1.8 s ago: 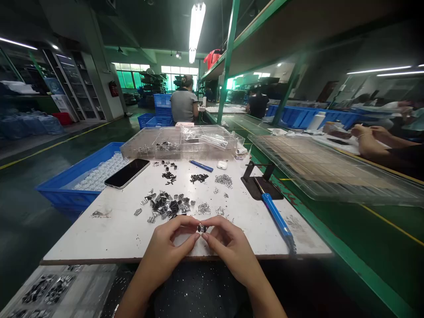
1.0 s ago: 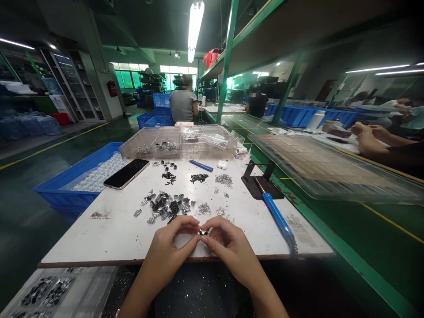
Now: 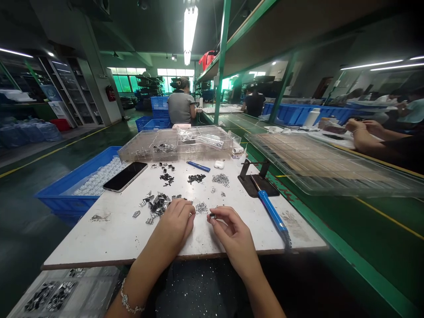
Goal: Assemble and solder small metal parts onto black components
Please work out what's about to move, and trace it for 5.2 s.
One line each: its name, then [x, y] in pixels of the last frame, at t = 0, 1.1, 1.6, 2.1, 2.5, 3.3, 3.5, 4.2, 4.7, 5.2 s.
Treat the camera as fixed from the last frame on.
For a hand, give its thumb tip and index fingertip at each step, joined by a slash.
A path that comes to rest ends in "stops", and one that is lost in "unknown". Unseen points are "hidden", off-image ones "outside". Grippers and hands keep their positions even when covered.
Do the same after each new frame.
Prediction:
small black and silver component: [212, 216] [201, 224] [201, 226] [199, 226] [199, 225] [199, 227] [199, 227] [200, 229] [201, 229] [203, 225]
left hand: [193, 215]/[198, 216] [198, 224]/[199, 222] [199, 231]/[196, 229] [198, 228]/[195, 228] [199, 229]/[195, 228] [199, 228]/[193, 229] [198, 228]/[192, 229] [199, 232]/[195, 230] [199, 232]/[198, 231] [199, 231]/[204, 223]
right hand: [213, 218]/[210, 212] [207, 225]/[199, 220] [208, 228]/[200, 224] [206, 227]/[198, 225] [206, 228]/[200, 224] [206, 228]/[200, 226] [206, 230]/[201, 229] [205, 231]/[201, 228] [204, 230]/[203, 229] [205, 224]/[208, 225]

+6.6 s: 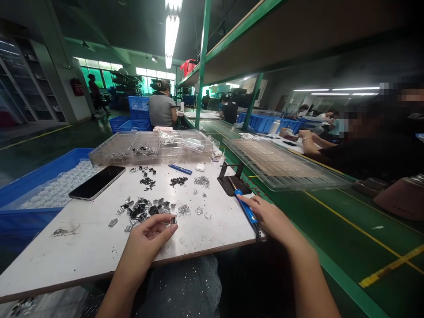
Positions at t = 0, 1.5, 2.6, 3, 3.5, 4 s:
blue soldering iron: [244, 207] [225, 217] [243, 248] [245, 246] [245, 238] hidden
left hand: [178, 223]/[174, 219] [173, 222]/[170, 217] [170, 221]/[171, 218] [169, 220]/[171, 217] [173, 221]/[172, 217] [177, 226]/[173, 222]
right hand: [259, 212]/[239, 197] [217, 219]/[215, 219] [244, 241]/[252, 257] [252, 243]/[258, 257] [253, 231]/[256, 242] unknown

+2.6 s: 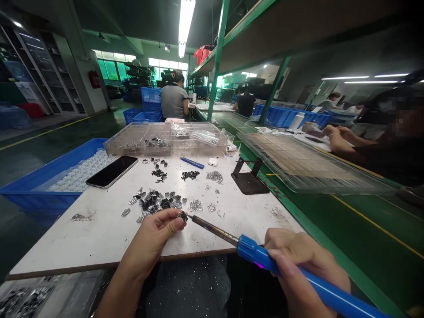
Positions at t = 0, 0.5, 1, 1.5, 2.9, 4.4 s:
blue soldering iron: [268, 260] [272, 260] [272, 250] hidden [222, 226] [268, 255]
small black and silver component: [184, 216] [183, 216] [184, 215] [187, 219] [197, 228] [171, 217]
left hand: [183, 218]/[183, 214] [182, 216]/[183, 213] [186, 218]/[184, 212] [190, 223]/[185, 219] [196, 234]/[199, 227] [174, 217]/[175, 213]
right hand: [272, 253]/[282, 274] [284, 258]/[292, 276] [286, 244]/[290, 258] unknown

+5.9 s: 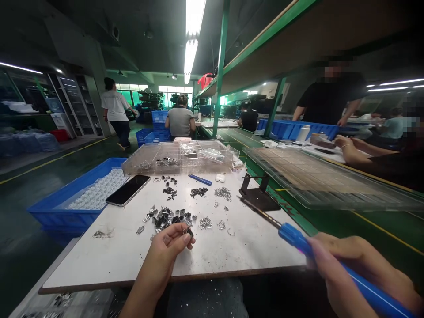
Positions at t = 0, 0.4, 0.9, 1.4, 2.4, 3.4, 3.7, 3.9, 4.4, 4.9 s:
blue soldering iron: [301, 244] [275, 232] [268, 219] [271, 223] stops
small black and silver component: [189, 232] [191, 234] [193, 234] [194, 235] [217, 228] [215, 232] [215, 235] [217, 233] [206, 224] [176, 180]
left hand: [191, 233]/[191, 231] [194, 234]/[193, 232] [195, 234]/[193, 230] [196, 235]/[195, 233] [216, 237]/[216, 223] [213, 236]/[212, 234] [215, 241]/[214, 237] [216, 242]/[214, 230] [206, 224]/[204, 217] [177, 180]/[172, 182]
right hand: [308, 242]/[309, 249] [268, 227]/[266, 225] [279, 219]/[260, 209] [289, 215]/[273, 199] [221, 231]/[218, 226] [221, 233]/[214, 229] [221, 234]/[218, 234] [223, 233]/[220, 234] [225, 228]/[222, 220] [221, 226]/[217, 227]

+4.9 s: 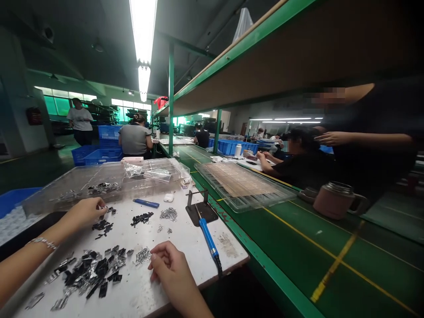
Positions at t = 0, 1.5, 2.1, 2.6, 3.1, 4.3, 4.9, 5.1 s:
small silver metal bracket component: hidden hidden hidden [146, 264] [150, 265] [137, 236] [123, 219] [119, 221]
left hand: [110, 208]/[104, 212] [98, 233]/[101, 231] [129, 247]/[129, 257] [143, 266]/[147, 264] [137, 254]/[137, 258] [110, 229]/[106, 232] [109, 224]/[111, 220] [111, 222]/[115, 216]
right hand: [151, 253]/[151, 254] [149, 260]/[156, 277] [148, 261]/[156, 278] [146, 269]/[147, 261] [149, 268]/[152, 265] [139, 236]/[136, 233] [124, 216]/[124, 212] [121, 221]/[123, 215]

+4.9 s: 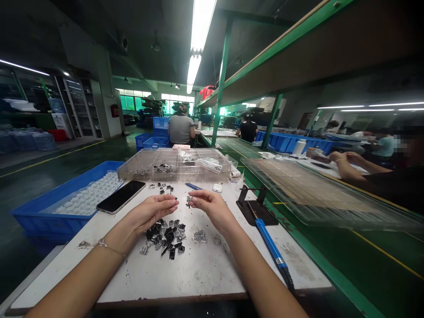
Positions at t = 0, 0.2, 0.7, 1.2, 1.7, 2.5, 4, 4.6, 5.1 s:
blue soldering iron: [267, 238] [267, 238] [267, 238] [267, 238] [267, 238] [267, 238] hidden [215, 261] [213, 258]
small silver metal bracket component: [189, 201] [187, 202] [183, 204] [183, 207] [184, 205] [179, 202] stops
left hand: [175, 202]/[176, 198] [179, 200]/[181, 196] [180, 202]/[180, 201] [182, 204]/[182, 205] [184, 203]/[182, 205] [179, 205]/[179, 200] [174, 197]/[180, 200] [175, 197]/[179, 198] [177, 201]/[180, 199]
right hand: [191, 198]/[188, 195] [190, 202]/[188, 197] [188, 205]/[186, 201] [187, 207]/[187, 204] [187, 205]/[188, 203] [183, 204]/[181, 203] unknown

